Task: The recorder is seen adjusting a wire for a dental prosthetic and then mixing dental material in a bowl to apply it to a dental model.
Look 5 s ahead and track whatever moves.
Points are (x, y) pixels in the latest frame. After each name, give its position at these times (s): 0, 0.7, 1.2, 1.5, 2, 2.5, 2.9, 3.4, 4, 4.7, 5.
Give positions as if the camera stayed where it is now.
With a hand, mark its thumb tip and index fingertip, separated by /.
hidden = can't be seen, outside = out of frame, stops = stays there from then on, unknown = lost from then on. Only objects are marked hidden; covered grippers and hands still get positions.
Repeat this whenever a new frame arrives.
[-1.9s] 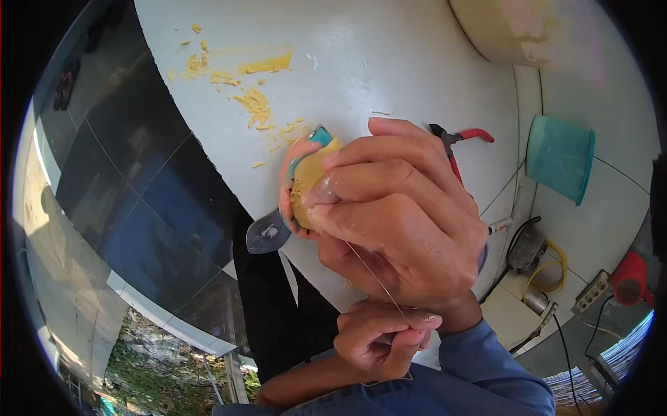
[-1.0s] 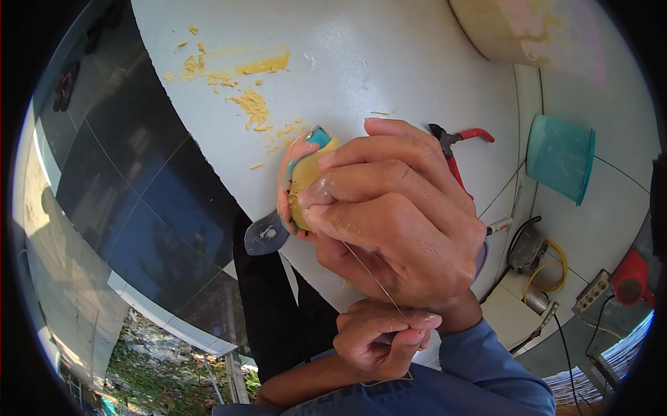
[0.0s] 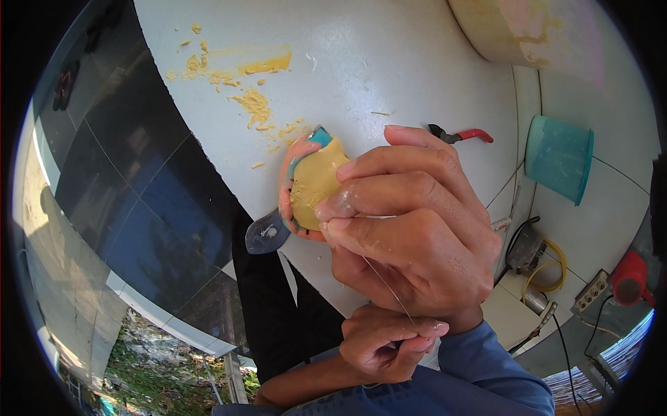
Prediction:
long curved steel wire: (391, 290) (473, 225) hidden hidden hidden hidden hidden hidden hidden hidden hidden
short wire piece: (381, 113) (381, 113) (372, 145) (365, 171) (348, 226) (300, 201) (293, 198) hidden hidden hidden hidden
left hand: (428, 330)/(438, 323) (458, 260)/(462, 229) (391, 301)/(383, 285) (374, 324)/(347, 298) (369, 332)/(340, 281) (403, 320)/(350, 264) (401, 319)/(346, 263) (390, 312)/(346, 260) (391, 315)/(361, 272) (389, 314)/(358, 271) (390, 316)/(356, 269)
right hand: (330, 212)/(342, 220) (416, 123)/(421, 116) (393, 148)/(400, 146) (377, 292)/(395, 288) (368, 227)/(381, 219) (341, 200)/(345, 192) (338, 197)/(337, 189) (332, 192)/(330, 186) (346, 204)/(335, 192) (338, 207)/(329, 193) (337, 195)/(333, 187)

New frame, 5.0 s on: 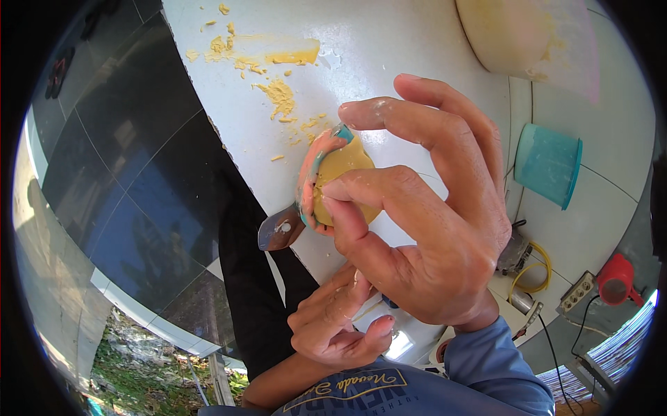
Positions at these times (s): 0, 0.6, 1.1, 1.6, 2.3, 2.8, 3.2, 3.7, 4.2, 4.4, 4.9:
red-handled wire cutters: (448, 148) (448, 148) (448, 148) (448, 148) (448, 148) (448, 148) (444, 149) (508, 168) (498, 246) (485, 233) (512, 242)
long curved steel wire: hidden hidden hidden hidden (457, 206) (457, 206) (457, 206) (458, 215) (469, 243) (447, 234) (461, 220)
left hand: (393, 312)/(365, 266) (388, 309)/(353, 258) (391, 311)/(356, 257) (393, 311)/(371, 267) (351, 317)/(359, 284) (415, 272)/(440, 242) (420, 232)/(433, 185) (411, 197)/(427, 168) (457, 249)/(461, 241) (435, 248)/(436, 237) (415, 270)/(394, 251)
right hand: (352, 192)/(353, 183) (344, 183)/(350, 180) (348, 184)/(348, 182) (364, 198)/(361, 194) (472, 201)/(475, 181) (453, 178)/(467, 129) (443, 188)/(466, 131) (493, 189)/(493, 169) (461, 248)/(482, 223) (456, 235)/(466, 219) (485, 224)/(501, 212)

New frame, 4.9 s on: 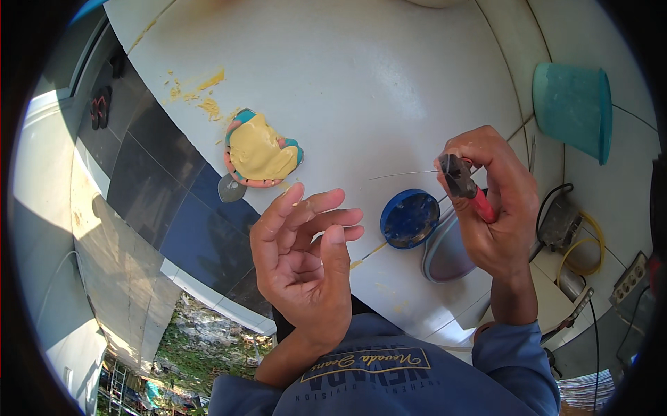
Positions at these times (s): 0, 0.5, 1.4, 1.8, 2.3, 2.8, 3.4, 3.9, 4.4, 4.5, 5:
red-handled wire cutters: (469, 190) (420, 229) (387, 246) (382, 243) (415, 210) (412, 111) stops
long curved steel wire: (422, 172) (392, 214) (426, 182) (416, 181) (434, 141) stops
short wire piece: hidden hidden hidden hidden hidden (339, 233) (333, 234) (253, 168) (250, 156) stops
left hand: (327, 216)/(306, 199) (354, 236)/(345, 222) (343, 236)/(336, 224) (350, 236)/(334, 221) (367, 229)/(356, 216) (337, 239)/(339, 226) (315, 241)/(324, 222) (377, 263)/(363, 233) (376, 257)/(363, 231) stops
right hand: (452, 173)/(451, 153) (422, 204)/(412, 195) (378, 263)/(386, 244) (368, 260)/(382, 249) (392, 228)/(407, 221) (351, 237)/(352, 221) (341, 230)/(334, 224) (276, 166)/(268, 164) (271, 151)/(264, 153) (271, 151)/(264, 153) (273, 147)/(260, 148)

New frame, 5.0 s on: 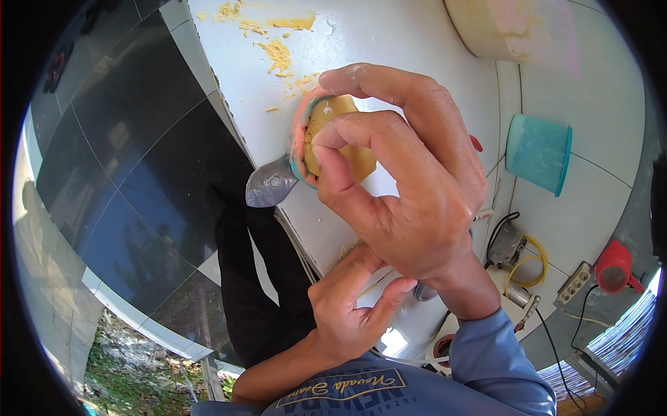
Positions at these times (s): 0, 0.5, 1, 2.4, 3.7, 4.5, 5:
red-handled wire cutters: (474, 142) (474, 142) (474, 142) (474, 142) (474, 142) (498, 138) (565, 170)
left hand: (411, 278)/(392, 249) (410, 279)/(394, 249) (411, 282)/(400, 252) (409, 285)/(399, 251) (257, 216)/(237, 193) (408, 177)/(418, 164) (400, 191)/(418, 149)
right hand: (337, 140)/(337, 135) (334, 140)/(335, 135) (344, 158)/(344, 139) (345, 161)/(331, 143) (505, 123)/(521, 112) (450, 154)/(466, 119) (503, 148)/(501, 131)

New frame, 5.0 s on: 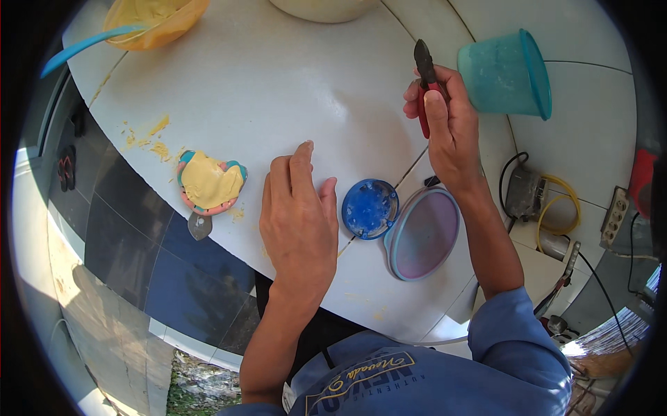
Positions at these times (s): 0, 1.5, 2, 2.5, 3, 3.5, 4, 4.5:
red-handled wire cutters: (428, 83) (385, 168) (372, 213) (318, 256) (312, 256) (311, 257) (321, 254) (349, 226)
long curved steel wire: hidden (333, 162) (301, 169) (300, 175) (291, 178) (301, 185) (306, 181) (352, 51)
left hand: (324, 184)/(309, 144) (313, 177)/(321, 155) (256, 250)/(248, 231) (268, 260)/(245, 239) (273, 263)/(228, 246) (266, 262)/(257, 259) (272, 260)/(267, 260) (286, 247)/(282, 241)
right hand: (419, 95)/(413, 78) (363, 195)/(375, 152) (392, 213)/(358, 223) (328, 272)/(313, 249) (302, 276)/(318, 258) (300, 276)/(315, 257) (308, 272)/(331, 256) (324, 249)/(345, 230)

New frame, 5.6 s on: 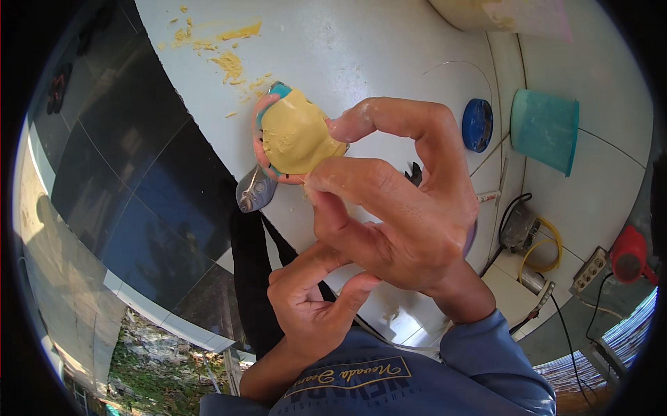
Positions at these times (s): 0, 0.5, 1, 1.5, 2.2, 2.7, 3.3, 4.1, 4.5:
red-handled wire cutters: (415, 175) (415, 175) (415, 175) (415, 175) (415, 175) (415, 175) (405, 173) (397, 171) (422, 135)
long curved steel wire: (475, 66) (475, 66) (475, 66) (475, 66) (475, 66) (475, 66) (475, 66) (463, 63) (482, 78)
short wire piece: (303, 183) (287, 165) (287, 162) (285, 163) (283, 164) (284, 165) hidden hidden hidden
left hand: (377, 277)/(357, 239) (383, 275)/(356, 232) (383, 274)/(354, 229) (387, 278)/(364, 238) (387, 276)/(365, 241) (387, 275)/(365, 241) (389, 281)/(367, 242) (405, 82)/(405, 63) (431, 97)/(426, 86)
right hand: (335, 186)/(322, 169) (317, 172)/(301, 156) (315, 167)/(299, 153) (315, 169)/(306, 152) (315, 180)/(297, 159) (317, 179)/(299, 160) (324, 179)/(315, 159) (423, 212)/(432, 179) (448, 161)/(438, 153)

